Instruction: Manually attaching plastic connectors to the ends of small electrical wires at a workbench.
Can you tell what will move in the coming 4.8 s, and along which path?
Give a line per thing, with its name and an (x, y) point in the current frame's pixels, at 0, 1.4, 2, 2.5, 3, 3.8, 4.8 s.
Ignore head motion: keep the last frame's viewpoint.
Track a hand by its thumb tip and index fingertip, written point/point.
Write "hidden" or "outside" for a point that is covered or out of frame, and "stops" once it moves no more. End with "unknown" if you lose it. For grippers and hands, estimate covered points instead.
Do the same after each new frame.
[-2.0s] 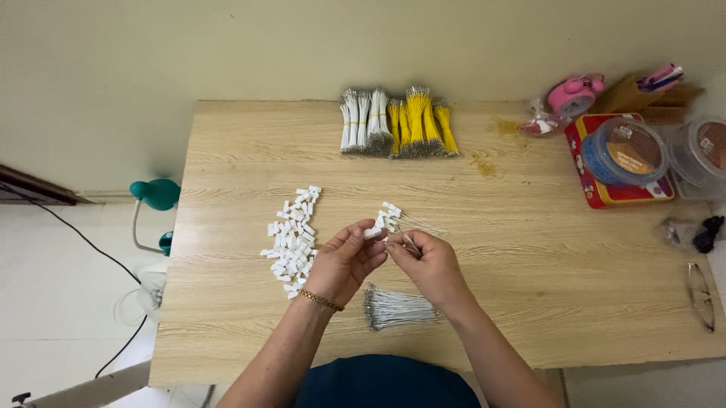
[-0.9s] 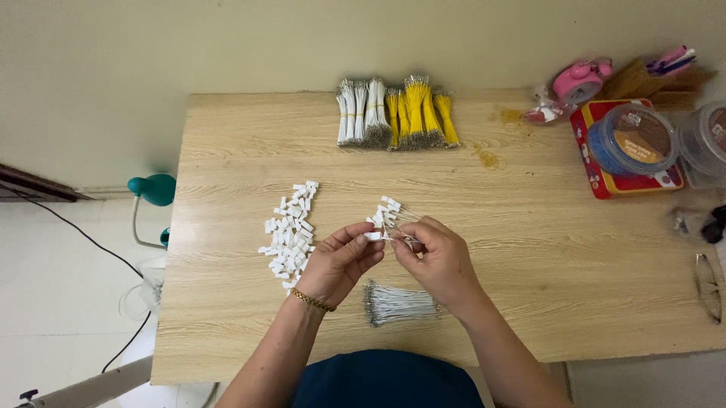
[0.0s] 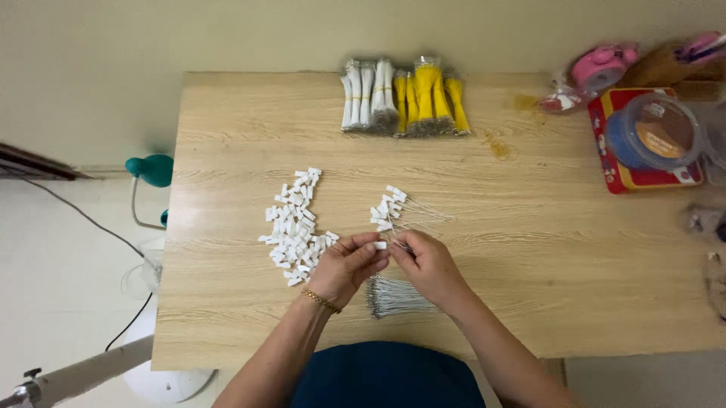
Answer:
white plastic connector: (380, 245) (370, 228) (370, 223) stops
white plastic connector: hidden hidden hidden hidden hidden (384, 242) (377, 256)
small bunch of white wires: (403, 246) (409, 241) (429, 240) (452, 252) (438, 249) (416, 254) (398, 260)
left hand: (371, 246)/(376, 236) (362, 229)/(367, 215) (360, 227)/(362, 219) (397, 279)/(397, 266) (381, 233)/(381, 213) (370, 237)/(371, 229) (373, 256)/(367, 251)
right hand: (392, 250)/(392, 248) (393, 242)/(392, 238) (412, 238)/(413, 234) (437, 252)/(438, 248) (423, 251)/(420, 249) (399, 257)/(404, 256) (390, 263)/(391, 260)

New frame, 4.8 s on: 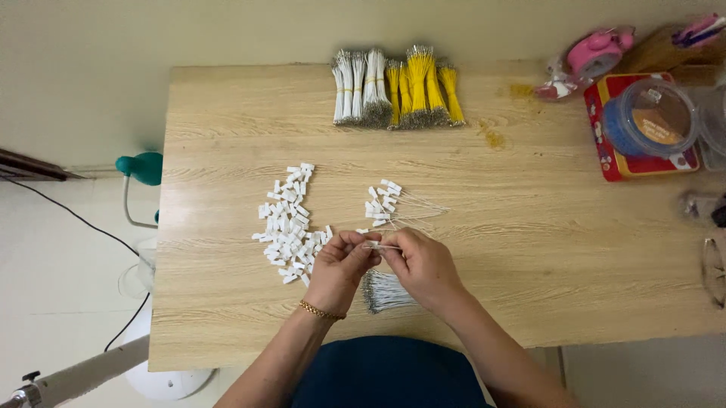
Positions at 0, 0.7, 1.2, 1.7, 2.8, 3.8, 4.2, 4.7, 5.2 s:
white plastic connector: (370, 245) (380, 221) (385, 208) stops
white plastic connector: hidden hidden hidden (340, 225) (366, 229) (363, 228) (366, 231) (370, 238) (378, 210)
small bunch of white wires: (391, 248) (401, 223) (405, 210) (406, 225) (404, 234) (396, 235) (399, 232) (390, 241) (403, 211)
left hand: (367, 245)/(361, 240) (376, 222)/(384, 211) (332, 235)/(322, 231) (348, 234)/(350, 217) (367, 236)/(362, 212) (356, 232)/(359, 214) (362, 233)/(362, 217) (363, 237)/(364, 226) (342, 254)/(337, 243)
right hand: (383, 251)/(385, 248) (396, 229)/(392, 230) (398, 215)/(398, 209) (389, 232)/(389, 223) (386, 237)/(387, 232) (389, 237)/(389, 235) (388, 237)/(385, 233) (377, 244)/(378, 241) (399, 210)/(395, 208)

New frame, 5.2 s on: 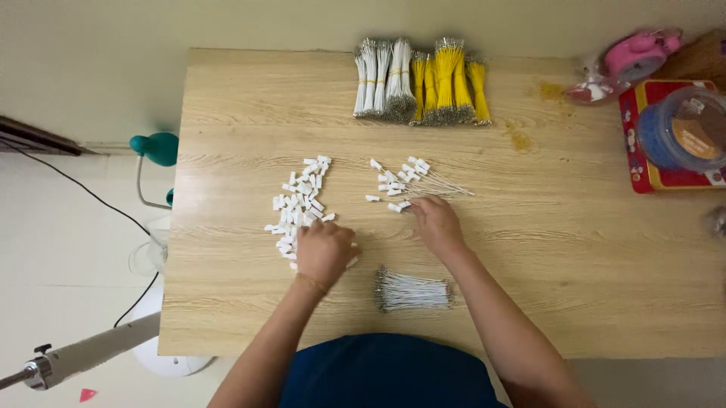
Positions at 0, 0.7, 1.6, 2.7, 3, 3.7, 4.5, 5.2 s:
white plastic connector: hidden (377, 231) (392, 237) (399, 206) stops
small bunch of white wires: (421, 210) (419, 231) (416, 242) (420, 212) hidden hidden hidden hidden
small bunch of white wires: hidden hidden hidden hidden (395, 275) (406, 250) (427, 238) (417, 246)
left hand: (354, 250)/(350, 238) (379, 235)/(375, 225) (381, 232)/(384, 224) (337, 236)/(334, 227) (351, 264)/(341, 252) (363, 259)/(362, 247) (376, 228)/(383, 214) (377, 229)/(381, 220)
right hand: (416, 209)/(412, 206) (407, 234)/(401, 225) (408, 243)/(400, 236) (409, 213)/(409, 212) (392, 285)/(397, 273) (405, 256)/(404, 255) (407, 247)/(410, 238) (401, 248)/(399, 243)

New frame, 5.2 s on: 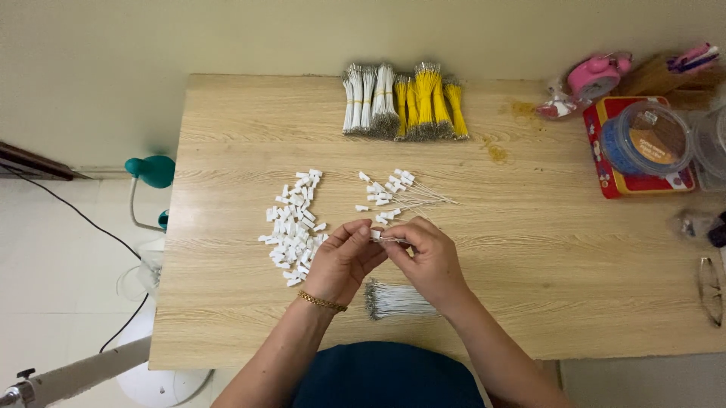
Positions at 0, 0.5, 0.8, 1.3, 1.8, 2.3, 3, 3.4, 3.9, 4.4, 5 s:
white plastic connector: hidden hidden hidden hidden hidden hidden (371, 225) (373, 228) (376, 230) (378, 239) (385, 212)
small bunch of white wires: (399, 241) (395, 240) (394, 244) (403, 222) (404, 226) (402, 230) (404, 232) (404, 232) (401, 237) (396, 243) (401, 220)
left hand: (363, 230)/(367, 222) (366, 234)/(366, 229) (367, 241)/(367, 237) (321, 228)/(316, 229) (353, 218)/(358, 209) (378, 229)/(382, 226) (355, 219)/(364, 214) (359, 221)/(366, 217) (363, 224)/(369, 222) (369, 236)/(370, 235) (339, 242)/(328, 233)
right hand: (384, 244)/(382, 239) (384, 245)/(385, 241) (388, 250)/(387, 244) (399, 227)/(398, 222) (396, 235)/(394, 228) (389, 237)/(388, 229) (393, 235)/(389, 237) (394, 235)/(390, 238) (389, 241)/(391, 242) (391, 247)/(391, 249) (400, 224)/(392, 215)

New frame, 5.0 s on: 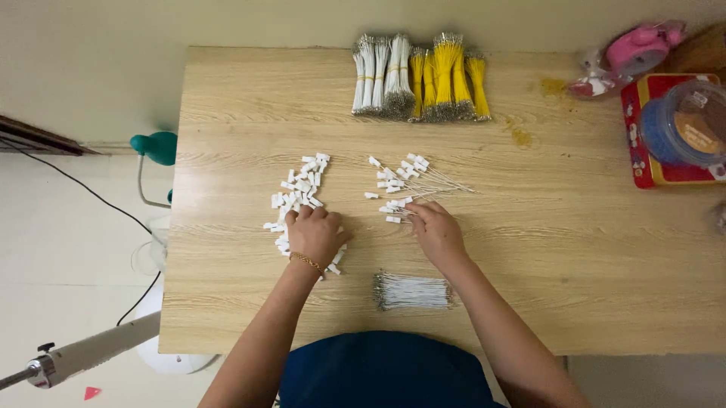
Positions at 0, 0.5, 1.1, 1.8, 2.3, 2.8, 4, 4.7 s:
white plastic connector: hidden hidden (378, 221) (379, 222) (383, 225) (386, 228) (394, 219) hidden
small bunch of white wires: (413, 214) (413, 229) (411, 233) (410, 236) (407, 237) (408, 237) (420, 214) (416, 235)
left hand: (347, 233)/(336, 222) (355, 227)/(350, 218) (367, 217)/(366, 209) (366, 219)/(366, 212) (373, 223)/(370, 214) (376, 224)/(372, 219) (336, 229)/(329, 227) (375, 225)/(375, 213)
right hand: (412, 219)/(404, 208) (399, 231)/(395, 222) (399, 239)/(397, 230) (398, 241)/(397, 235) (398, 240)/(393, 235) (398, 240)/(399, 236) (418, 218)/(416, 213) (402, 241)/(402, 234)

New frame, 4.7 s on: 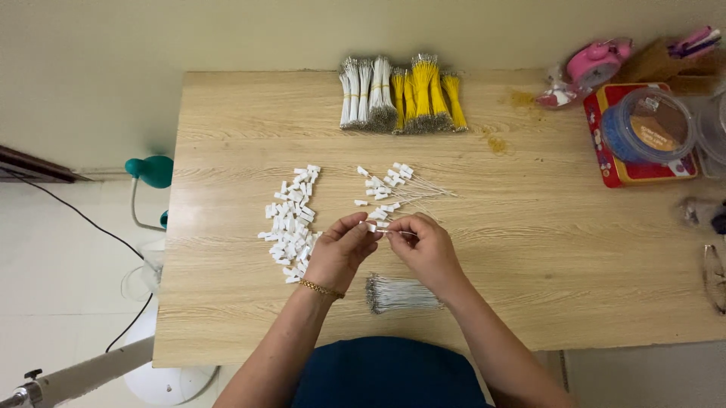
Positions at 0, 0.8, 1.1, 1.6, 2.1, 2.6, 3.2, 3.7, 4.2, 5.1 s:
white plastic connector: (371, 228) (374, 227) (373, 231) (388, 206) (388, 206) (388, 206) (388, 206) hidden hidden hidden
small bunch of white wires: (402, 232) (399, 235) (396, 236) (406, 211) hidden hidden hidden hidden hidden hidden
small bunch of white wires: hidden hidden hidden hidden (388, 285) (391, 265) (400, 245) (432, 227) (416, 227) (430, 232)
left hand: (363, 226)/(364, 215) (367, 227)/(365, 218) (368, 230)/(365, 224) (328, 238)/(325, 234) (336, 252)/(335, 254) (353, 254)/(347, 246) (390, 276)/(392, 265) (396, 285)/(397, 288) (371, 250)/(368, 236) (379, 234)/(380, 216)
right hand: (389, 238)/(389, 233) (387, 239)/(389, 235) (383, 238)/(382, 237) (397, 221)/(393, 215) (391, 294)/(393, 283) (398, 278)/(397, 268) (404, 254)/(399, 254) (425, 230)/(423, 228) (404, 234)/(405, 234) (416, 241)/(412, 238)

